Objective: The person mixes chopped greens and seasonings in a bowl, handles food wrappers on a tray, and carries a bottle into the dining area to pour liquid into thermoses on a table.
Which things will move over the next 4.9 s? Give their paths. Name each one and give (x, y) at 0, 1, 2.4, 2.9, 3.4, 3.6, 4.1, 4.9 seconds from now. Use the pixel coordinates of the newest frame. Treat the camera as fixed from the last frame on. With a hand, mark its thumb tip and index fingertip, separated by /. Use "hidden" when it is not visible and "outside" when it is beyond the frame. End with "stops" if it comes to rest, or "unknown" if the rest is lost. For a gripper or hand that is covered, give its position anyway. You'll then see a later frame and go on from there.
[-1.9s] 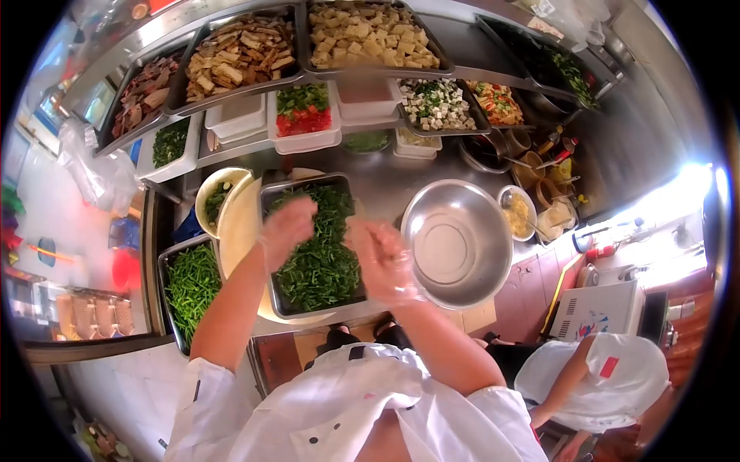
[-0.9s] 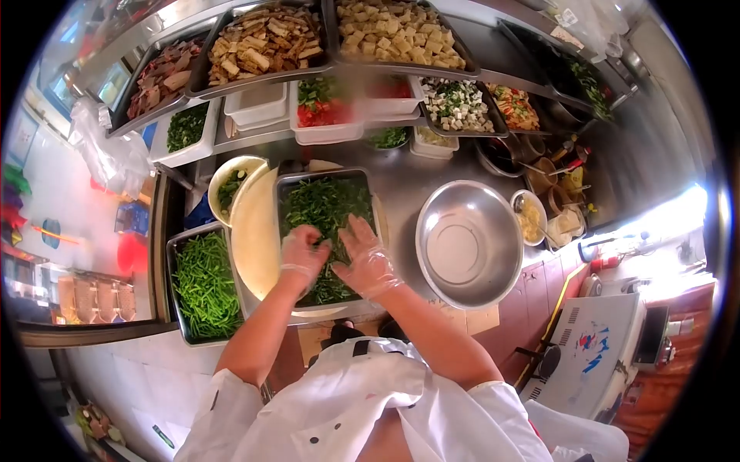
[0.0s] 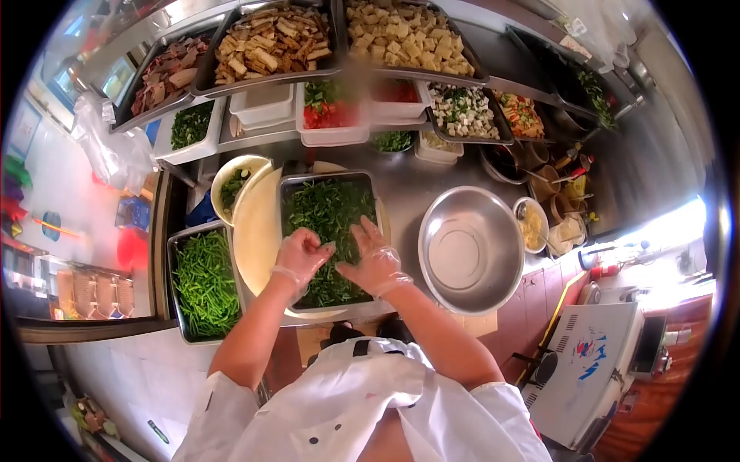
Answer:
steel tray of chopped leafy greens: (331, 240) (332, 240) (331, 243) (400, 244) (534, 174) (523, 120) (518, 66) (518, 66)
left hand: (328, 248)/(314, 248) (308, 248)/(303, 242) (292, 303)/(290, 302) (350, 310)/(343, 317) (498, 237)/(496, 239) (503, 164)/(497, 155) (518, 237)/(510, 223) (451, 280)/(441, 265)
right hand: (343, 267)/(358, 225) (372, 265)/(383, 246) (388, 289)/(395, 283) (462, 302)/(460, 296) (593, 240)/(587, 237) (595, 175)/(588, 176) (545, 208)/(537, 206) (506, 262)/(503, 265)

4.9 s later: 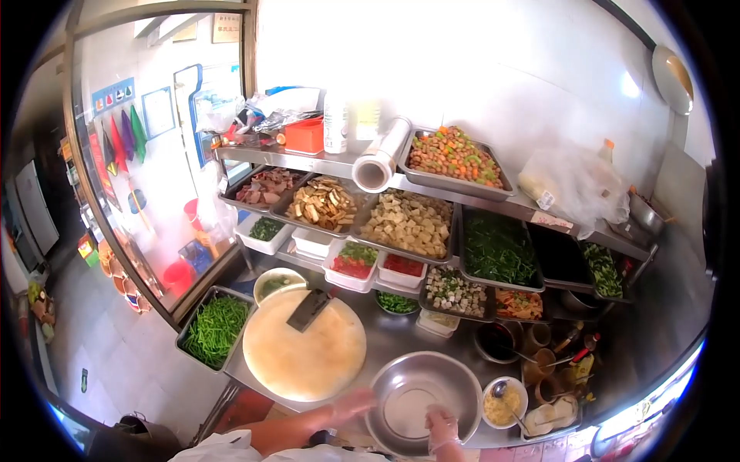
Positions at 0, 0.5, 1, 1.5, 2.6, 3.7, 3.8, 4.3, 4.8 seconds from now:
left hand: (374, 404)/(377, 394) (335, 389)/(333, 392) (403, 425)/(402, 412) (399, 429)/(394, 418) (391, 421)/(392, 414) (403, 411)/(399, 403) (374, 414)/(369, 409) (206, 380)/(208, 385) (202, 359)/(202, 362)
right hand: (431, 410)/(428, 412) (397, 410)/(395, 413) (417, 430)/(419, 424) (422, 428)/(439, 408) (422, 432)/(439, 406) (421, 432)/(438, 405) (425, 431)/(438, 405) (420, 399)/(436, 394) (385, 400)/(398, 400)

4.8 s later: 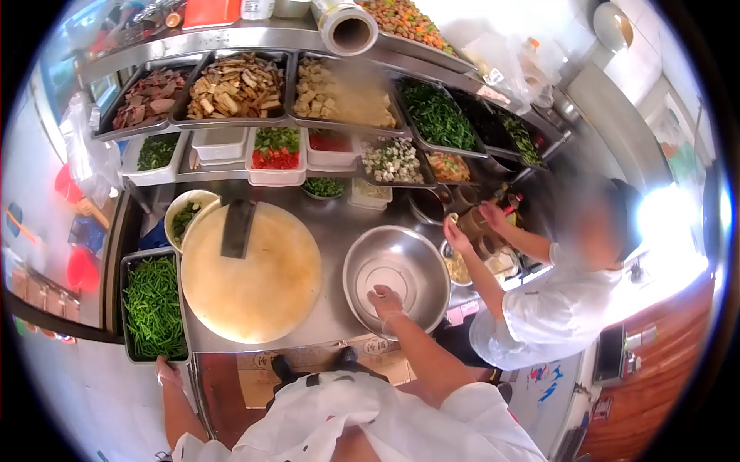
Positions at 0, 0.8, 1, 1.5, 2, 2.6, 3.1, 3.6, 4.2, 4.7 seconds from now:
deep steel tray for green beans: (154, 307) (183, 324) (250, 291) (382, 255) (430, 251) (382, 265) (338, 258) (286, 250) (258, 277) (258, 277)
large steel mixing bowl: (397, 281) (395, 281) (397, 282) (399, 287) (414, 289) (403, 286) (399, 282) (390, 276) (387, 275) (394, 273)
left hand: (163, 355)/(166, 359) (157, 386)/(161, 369) (191, 343)/(195, 329) (368, 243)/(354, 232) (436, 252)/(442, 238) (360, 298)/(363, 288) (311, 311)/(302, 298) (248, 301)/(232, 287) (253, 341)/(253, 342) (358, 304)/(352, 302)
right hand: (370, 294)/(377, 288) (378, 294)/(385, 285) (395, 289)/(402, 285) (412, 283)/(399, 290) (436, 287)/(423, 294) (419, 292)/(418, 294) (382, 312)/(396, 282) (389, 298)/(395, 291) (392, 285)/(392, 282) (485, 280)/(480, 285)

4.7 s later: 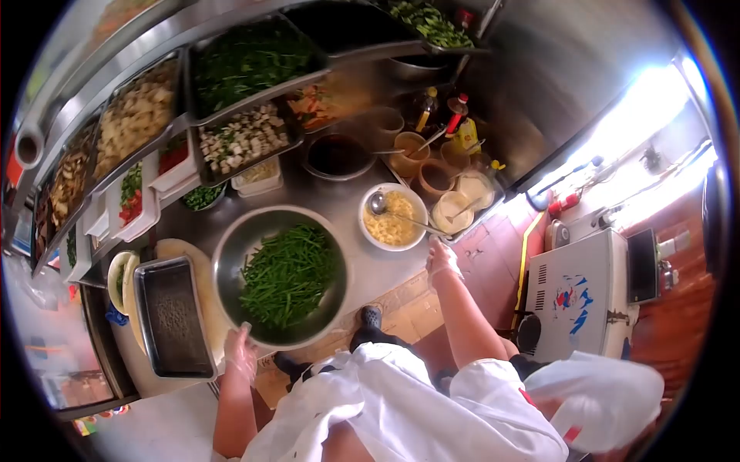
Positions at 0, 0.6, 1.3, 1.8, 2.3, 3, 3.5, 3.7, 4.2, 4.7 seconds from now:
large steel mixing bowl: (281, 277) (310, 260) stops
long steel ladle: (404, 216) (402, 213) (417, 203) (414, 212) (420, 211) (418, 221) (427, 220) (408, 227) (411, 212) (427, 219)
left hand: (247, 328)/(243, 326) (280, 333)/(269, 329) (270, 351)/(262, 348) (279, 339)/(272, 335) (283, 316)/(274, 308) (278, 312)/(270, 304) stops
right hand: (433, 236)/(430, 243) (444, 215)/(442, 222) (443, 225)/(433, 215) (431, 225)/(429, 220) (443, 207)/(439, 210) (430, 242)/(428, 238) (447, 216)/(440, 223) (429, 230)/(424, 235) (423, 234)/(419, 228) (444, 220)/(439, 221)

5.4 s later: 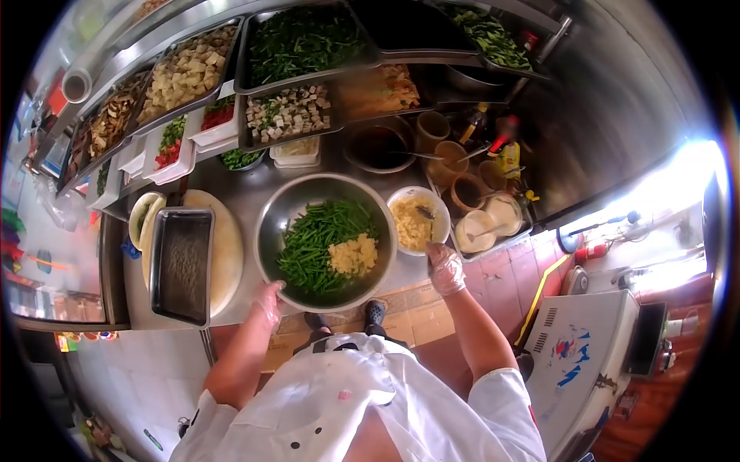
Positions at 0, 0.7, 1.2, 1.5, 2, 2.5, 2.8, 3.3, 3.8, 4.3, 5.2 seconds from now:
long steel ladle: (430, 228) (417, 245) (417, 245) (417, 245) (417, 230) stops
small metal seasoning spoon: (483, 232) (483, 232) (493, 227) (497, 228) (504, 226) (503, 222) (505, 225) (502, 233) (497, 225) (392, 217) (312, 214)
left hand: (282, 282)/(278, 276) (264, 258)/(252, 245) (411, 282)/(403, 276) (421, 269)/(417, 269) (434, 256)/(424, 254) (420, 280)/(417, 275) (416, 276)/(412, 269) (411, 275)/(408, 269) (388, 278)/(385, 273) (309, 297)/(306, 291) (273, 297)/(273, 291)
right hand: (432, 258)/(428, 244) (503, 250)/(510, 251) (502, 216)/(499, 218) (498, 226)/(495, 225) (505, 231)/(504, 228) (507, 227)/(504, 223) (513, 227)/(510, 225) (512, 229)/(505, 232) (519, 221)/(514, 223) (429, 212)/(423, 218) (340, 214)/(338, 212)

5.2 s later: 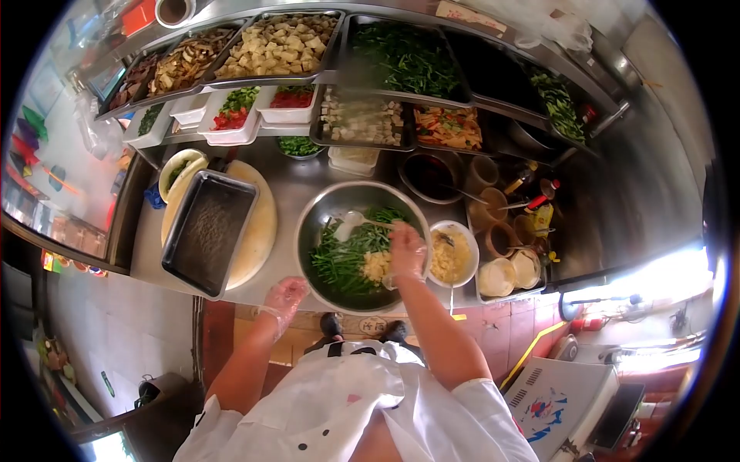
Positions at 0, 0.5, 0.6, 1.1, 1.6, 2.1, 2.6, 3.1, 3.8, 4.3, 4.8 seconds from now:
small metal seasoning spoon: (369, 222) (518, 260) (545, 267) (520, 279) (519, 266) (479, 247) (526, 275) (534, 272) (503, 263) (520, 274) (520, 274)
left hand: (306, 289)/(306, 284) (328, 281)/(327, 272) (346, 280)/(344, 273) (425, 292)/(419, 285) (385, 288)/(381, 280) (357, 285)/(352, 277) (407, 282)/(402, 278) (393, 281)/(388, 276) (345, 287)/(340, 279) (387, 234)/(394, 225) (366, 226)/(356, 221)
right hand: (394, 229)/(391, 227) (544, 274)/(540, 272) (565, 278)/(561, 276) (546, 284)/(540, 285) (547, 275)/(543, 275) (512, 262)/(509, 255) (543, 277)/(539, 277) (557, 281)/(551, 281) (527, 271)/(523, 270) (501, 283)/(512, 268) (390, 281)/(397, 273)

